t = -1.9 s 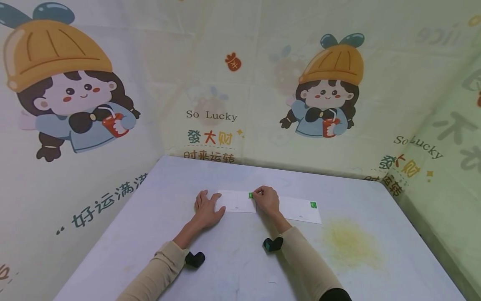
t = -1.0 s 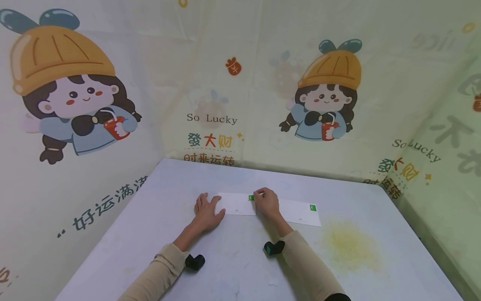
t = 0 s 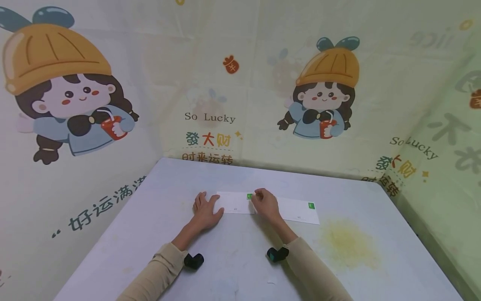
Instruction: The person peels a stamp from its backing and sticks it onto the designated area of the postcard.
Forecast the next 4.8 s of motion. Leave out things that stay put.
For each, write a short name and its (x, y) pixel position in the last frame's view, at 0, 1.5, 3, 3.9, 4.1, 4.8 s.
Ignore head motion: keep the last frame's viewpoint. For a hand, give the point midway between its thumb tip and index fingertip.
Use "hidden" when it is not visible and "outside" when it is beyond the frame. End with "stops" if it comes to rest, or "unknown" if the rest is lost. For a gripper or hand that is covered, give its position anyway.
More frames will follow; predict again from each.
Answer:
right hand: (254, 197) (243, 202) (240, 206) unknown

